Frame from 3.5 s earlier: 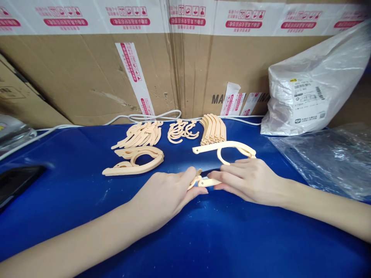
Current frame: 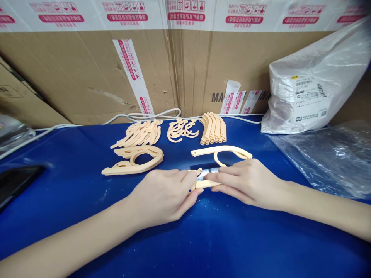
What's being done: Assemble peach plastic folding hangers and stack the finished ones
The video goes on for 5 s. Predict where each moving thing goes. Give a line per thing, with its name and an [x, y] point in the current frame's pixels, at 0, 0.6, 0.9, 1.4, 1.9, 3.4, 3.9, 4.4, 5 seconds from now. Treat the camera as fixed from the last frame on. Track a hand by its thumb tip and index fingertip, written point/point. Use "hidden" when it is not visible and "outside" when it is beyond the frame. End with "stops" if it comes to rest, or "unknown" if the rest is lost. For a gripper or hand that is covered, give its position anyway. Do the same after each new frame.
peach folding hanger body with hook: [233, 159] [225, 165] [223, 164] [222, 173] [221, 168] [217, 200] [210, 209] [209, 209] [182, 173]
peach curved hanger end piece: hidden hidden hidden hidden [208, 178] hidden [174, 205] [181, 189] [200, 164]
peach curved hanger end piece: hidden [171, 176] [171, 176] [171, 176] [171, 176] [171, 176] [171, 176] [196, 171] [265, 161]
left hand: [201, 187]/[186, 192] [189, 179]/[183, 190] [187, 184]/[184, 192] [185, 225]/[188, 223] [185, 174]/[206, 171] unknown
right hand: [217, 188]/[206, 179] [221, 190]/[214, 177] [228, 157]/[221, 161] [222, 158]/[210, 157] [223, 159]/[215, 155] [223, 195]/[208, 187] [224, 206]/[207, 197] [206, 172]/[208, 170] [249, 141]/[245, 150]

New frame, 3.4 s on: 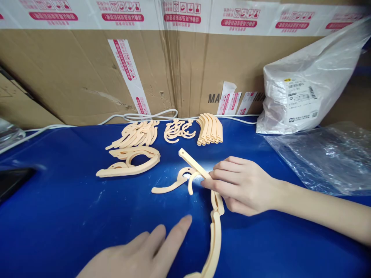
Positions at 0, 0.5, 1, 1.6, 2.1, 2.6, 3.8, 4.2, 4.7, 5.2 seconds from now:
peach folding hanger body with hook: [212, 201] [205, 210] [204, 209] [178, 174] [181, 173] [181, 173] [192, 172] [192, 173] [196, 172] [194, 168]
peach curved hanger end piece: hidden [170, 207] [177, 191] [196, 165] [195, 159] [193, 156] hidden hidden [208, 166] [204, 161]
peach curved hanger end piece: [179, 180] [179, 180] [192, 172] [254, 161] [245, 183] [226, 169] [227, 169] [228, 170] [227, 179] [229, 171]
right hand: [218, 196]/[204, 187] [219, 206]/[202, 198] [201, 172]/[204, 171] [243, 143]/[240, 151] [229, 167]/[224, 177] [227, 174]/[221, 171] [220, 177]/[218, 177] [220, 177]/[220, 178] [223, 183]/[229, 185] [222, 176]/[233, 181]

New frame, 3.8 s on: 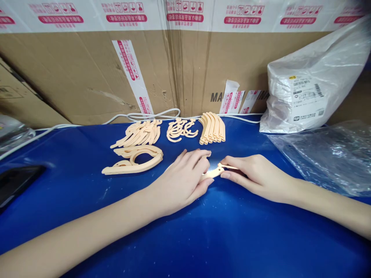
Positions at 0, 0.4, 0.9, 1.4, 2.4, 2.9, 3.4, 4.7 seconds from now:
peach folding hanger body with hook: [194, 170] [194, 171] [198, 170] [196, 166] [197, 168] [191, 174] [188, 185] [195, 183]
peach curved hanger end piece: hidden hidden [209, 164] [206, 159] [210, 163] [199, 152] [186, 144] [196, 152]
peach curved hanger end piece: [228, 167] [229, 167] [228, 177] [230, 169] [233, 172] [234, 173] [226, 194] [212, 173]
left hand: [212, 179]/[207, 178] [212, 180]/[209, 177] [213, 184]/[211, 181] [213, 181]/[208, 181] [212, 182]/[213, 180] [196, 173]/[201, 174] [196, 165]/[196, 158] [200, 172]/[204, 170]
right hand: [222, 175]/[220, 175] [222, 175]/[222, 176] [225, 180]/[231, 183] [224, 174]/[234, 179] [224, 177]/[234, 177] [234, 189]/[227, 188] [230, 226]/[236, 219] [229, 180]/[214, 182]

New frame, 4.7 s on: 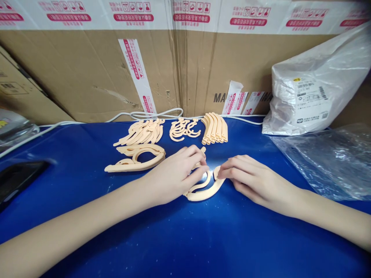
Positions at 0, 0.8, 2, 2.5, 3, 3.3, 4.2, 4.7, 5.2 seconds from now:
peach folding hanger body with hook: [200, 181] [216, 189] [215, 171] [214, 171] [215, 171] [215, 171] [143, 152] [138, 153] [139, 154]
peach curved hanger end piece: [202, 151] hidden hidden hidden hidden hidden [127, 144] [127, 147] [128, 147]
peach curved hanger end piece: [218, 172] [194, 184] [198, 179] [198, 178] [200, 178] [200, 178] [125, 160] stops
left hand: [205, 171]/[209, 169] [204, 201]/[214, 167] [209, 195]/[215, 152] [209, 192]/[215, 152] [197, 179]/[214, 150] [198, 180]/[212, 152] [142, 165]/[144, 134] [135, 166]/[139, 138] [137, 167]/[141, 139]
right hand: [234, 179]/[219, 181] [231, 182]/[216, 174] [231, 168]/[241, 181] [231, 168]/[245, 180] [230, 169]/[247, 180] [231, 170]/[248, 181] [233, 165]/[227, 164] [229, 170]/[222, 166] [229, 171]/[221, 166]

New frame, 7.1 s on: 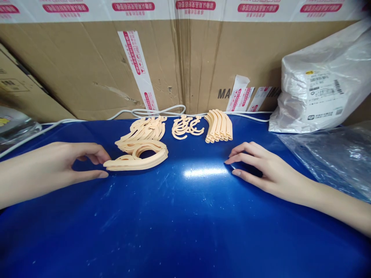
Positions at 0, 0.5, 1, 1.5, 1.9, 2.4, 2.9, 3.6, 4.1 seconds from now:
left hand: [110, 172]/[106, 162] [113, 167]/[105, 166] [114, 170]/[110, 165] [116, 168]/[111, 169] [102, 168]/[108, 159] [118, 152]/[122, 142] [122, 152]/[127, 142] [124, 151]/[124, 145] [127, 152]/[123, 147]

